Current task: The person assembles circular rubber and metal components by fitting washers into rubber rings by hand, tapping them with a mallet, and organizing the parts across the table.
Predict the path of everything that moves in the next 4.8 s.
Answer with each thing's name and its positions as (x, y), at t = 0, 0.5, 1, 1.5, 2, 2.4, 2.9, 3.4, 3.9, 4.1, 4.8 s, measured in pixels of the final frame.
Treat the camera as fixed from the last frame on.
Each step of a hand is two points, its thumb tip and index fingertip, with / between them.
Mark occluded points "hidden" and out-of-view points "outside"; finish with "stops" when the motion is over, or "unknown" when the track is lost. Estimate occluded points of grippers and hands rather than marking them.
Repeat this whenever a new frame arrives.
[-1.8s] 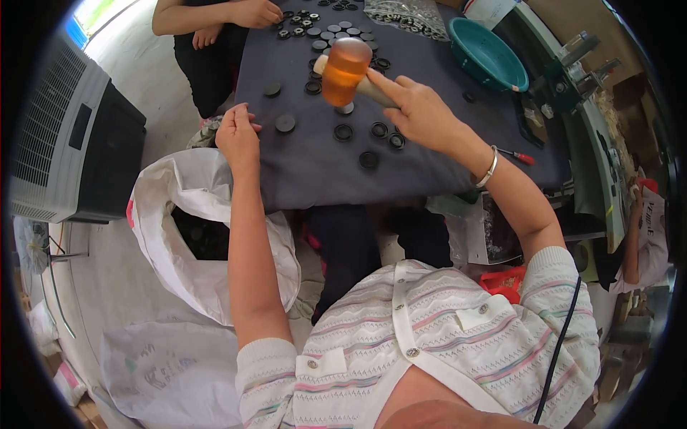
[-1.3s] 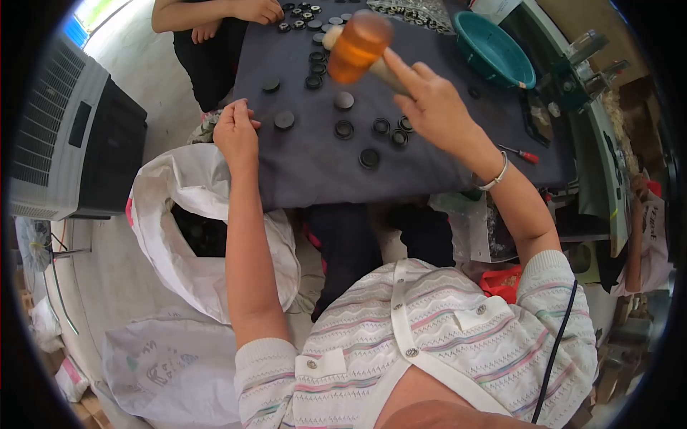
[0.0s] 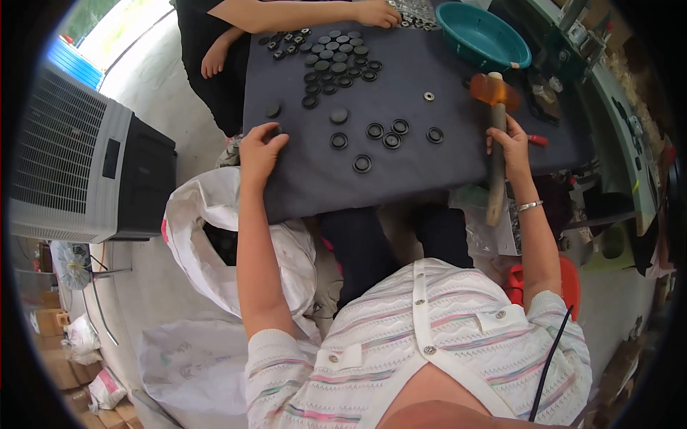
orange-headed mallet with wooden handle: (498, 123) (501, 125) (501, 126) (502, 127) (500, 127) (500, 128) (500, 128) (505, 127) (496, 120) (423, 111) (398, 97)
black capped round wheel: (275, 133) (251, 136) (263, 114) hidden hidden hidden hidden (274, 116) hidden hidden hidden
black capped round wheel: (273, 109) (273, 109) (273, 105) (310, 109) (321, 111) (314, 110) (324, 113) hidden hidden hidden hidden
black capped round wheel: (339, 116) (339, 116) (339, 116) (339, 116) (339, 116) (339, 116) (337, 111) (289, 108) (311, 136) stops
left hand: (284, 139)/(276, 121) (247, 127)/(251, 115) (280, 112)/(275, 103) (324, 112)/(319, 107) (333, 122)/(326, 106) (330, 116)/(324, 98) (338, 121)/(333, 106) (291, 119)/(292, 104) (310, 146)/(303, 129) (283, 128)/(284, 119) (293, 135)/(287, 123)

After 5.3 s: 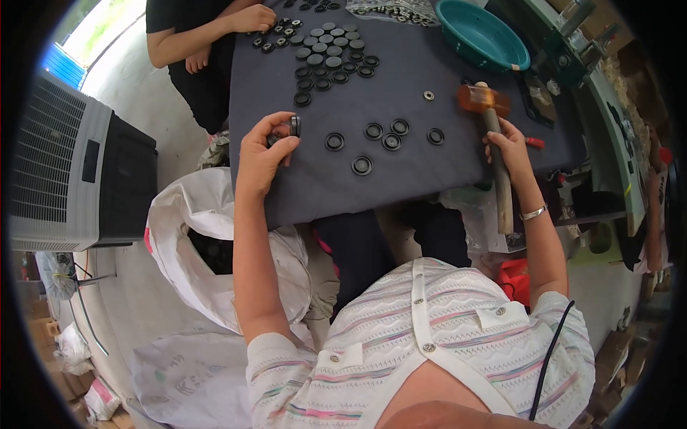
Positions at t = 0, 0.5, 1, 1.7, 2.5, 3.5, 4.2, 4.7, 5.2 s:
black capped round wheel: (275, 138) (304, 162) (387, 212) (411, 228) (435, 219) (421, 213) (431, 220) (450, 248) (429, 240)
black capped round wheel: hidden hidden (392, 200) (418, 212) (446, 207) (431, 199) (441, 198) (463, 218) (452, 212)
black capped round wheel: (295, 127) (323, 137) (408, 176) (431, 190) (644, 182) (647, 198) hidden hidden hidden
left hand: (296, 140)/(296, 120) (326, 151)/(321, 126) (396, 172)/(403, 172) (420, 175)/(432, 196) (447, 188)/(455, 187) (429, 179)/(441, 183) (440, 196)/(449, 182) (465, 218)/(468, 180) (428, 199)/(443, 180)
right hand: (489, 132)/(488, 114) (465, 136)/(474, 108) (413, 194)/(407, 159) (434, 204)/(430, 178) (641, 178)/(645, 177) (648, 199)/(647, 197) (636, 160)/(639, 158) (464, 238)/(466, 206) (459, 234)/(468, 207)

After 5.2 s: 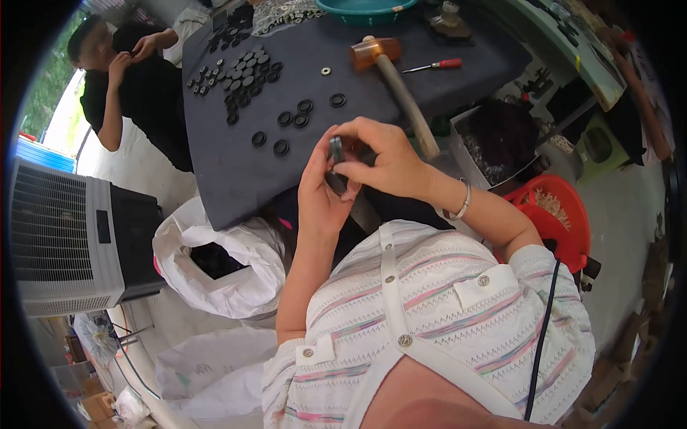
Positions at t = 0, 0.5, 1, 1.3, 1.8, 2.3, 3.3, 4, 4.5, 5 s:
orange-headed mallet with wooden handle: (394, 82) (394, 82) (394, 82) (394, 82) (394, 82) (394, 82) (394, 82) (394, 82) (396, 74) (407, 67)
black capped round wheel: (337, 183) (322, 174) (308, 187) (185, 197) (191, 190) hidden hidden hidden hidden hidden
black capped round wheel: (337, 150) (349, 141) (313, 163) hidden hidden hidden hidden hidden hidden hidden
large white woven sack: (220, 260) (220, 260) (220, 260) (220, 260) (220, 260) (224, 263) (223, 245) (224, 290) (221, 291) (206, 287)
left hand: (311, 148)/(332, 130) (288, 163)/(312, 150) (295, 168)/(302, 165) (168, 190)/(173, 186) (177, 188)/(182, 189) (216, 195)/(218, 194) (231, 182)/(229, 187) (218, 236)/(213, 245) (210, 232)/(208, 231) (267, 141)/(254, 123)
right hand: (343, 164)/(339, 138) (352, 151)/(345, 142) (320, 182)/(314, 159) (399, 60)/(397, 60) (421, 63)/(415, 67) (417, 63)/(411, 66) (403, 64)/(405, 71) (417, 62)/(415, 67) (390, 72)/(397, 63) (403, 62)/(409, 51)

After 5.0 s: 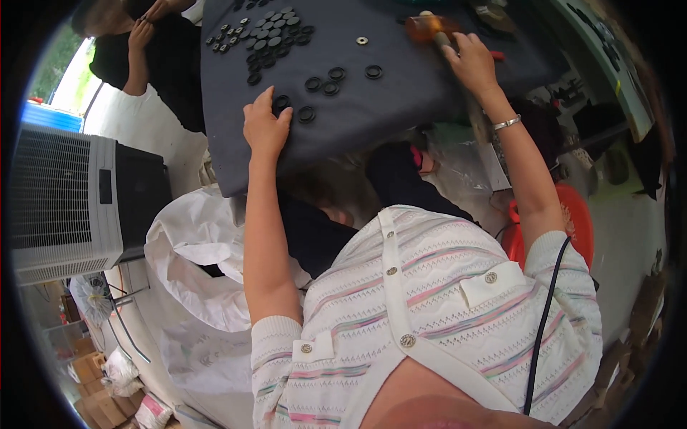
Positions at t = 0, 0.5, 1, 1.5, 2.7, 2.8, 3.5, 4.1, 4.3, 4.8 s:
black rubber ring: (282, 104) (267, 106) (282, 111) (290, 114) (297, 100) stops
bunch of black rubber rings: (259, 64) (259, 64) (259, 64) (259, 64) (256, 65) (256, 64) (281, 68) stops
bunch of black rubber rings: (295, 39) (295, 39) (295, 39) (295, 39) (295, 39) (295, 39) (297, 54) (296, 57) (301, 57) (309, 55)
left hand: (286, 108)/(274, 87) (270, 105)/(261, 90) (296, 117)/(285, 98) (304, 117)/(291, 101) (257, 88)/(244, 73) (252, 83)/(240, 69) (284, 79)/(273, 60) (287, 74)/(272, 55) (289, 72)/(275, 56) (286, 73)/(278, 60)
right hand: (446, 45)/(454, 35) (388, 144)/(398, 149) (375, 144)/(375, 143) (359, 178)/(362, 160) (312, 72)/(309, 47) (309, 65)/(306, 41) (296, 68)/(291, 42) (291, 67)/(285, 52) (291, 63)/(287, 51) (294, 62)/(293, 55)

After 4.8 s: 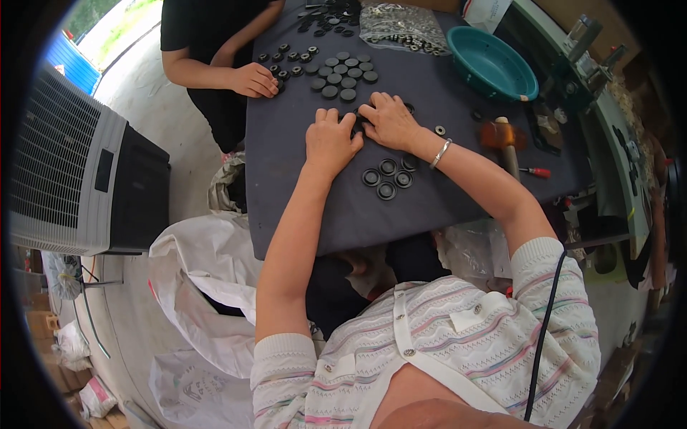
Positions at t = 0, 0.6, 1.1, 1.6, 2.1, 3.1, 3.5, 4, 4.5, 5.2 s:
bunch of black rubber rings: (350, 129) (353, 130) (348, 132) (342, 134) stops
black wheel with metal bearing: (296, 71) (296, 71) (300, 69) (299, 67) (295, 73) (285, 95) (288, 101) (285, 96) (292, 77) hidden
left hand: (357, 136)/(353, 117) (369, 136)/(351, 115) (362, 135)/(346, 124) (360, 134)/(346, 125) (289, 100)/(287, 91) (276, 96)/(282, 88) (279, 101)/(285, 94) (274, 98)/(280, 93) (280, 92)/(287, 85) (272, 108)/(273, 100)
right hand: (366, 125)/(368, 116) (356, 93)/(358, 90) (305, 72)/(297, 63) (302, 70)/(296, 57) (301, 77)/(287, 62) (294, 98)/(281, 76) (296, 104)/(286, 82) (285, 98)/(281, 94) (296, 81)/(289, 84) (311, 82)/(303, 78)

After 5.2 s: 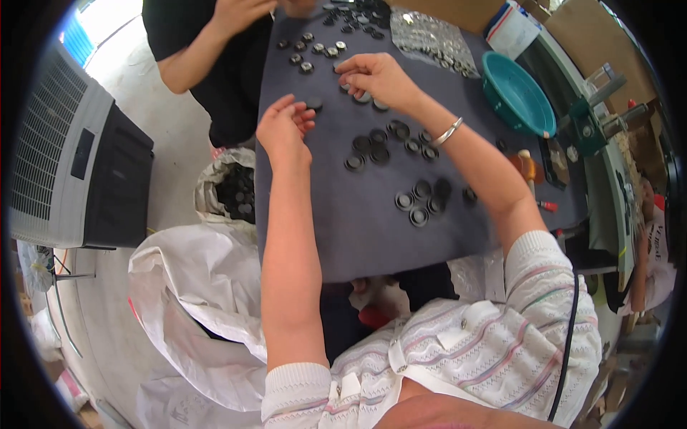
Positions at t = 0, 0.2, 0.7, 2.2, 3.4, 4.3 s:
bunch of black rubber rings: (368, 149) (368, 149) (350, 155) (361, 139) (515, 100) (515, 100)
bunch of black rubber rings: (415, 140) (415, 140) (415, 140) (415, 140) (428, 140) (527, 72)
left hand: (292, 106)/(293, 96) (295, 105)/(299, 96) (305, 107)/(310, 100) (312, 109)/(316, 103) stops
right hand: (346, 83)/(336, 76) (364, 142)/(353, 115) (356, 166)/(350, 150) (352, 156)/(354, 137) (425, 153)/(422, 130) (520, 71)/(527, 66)

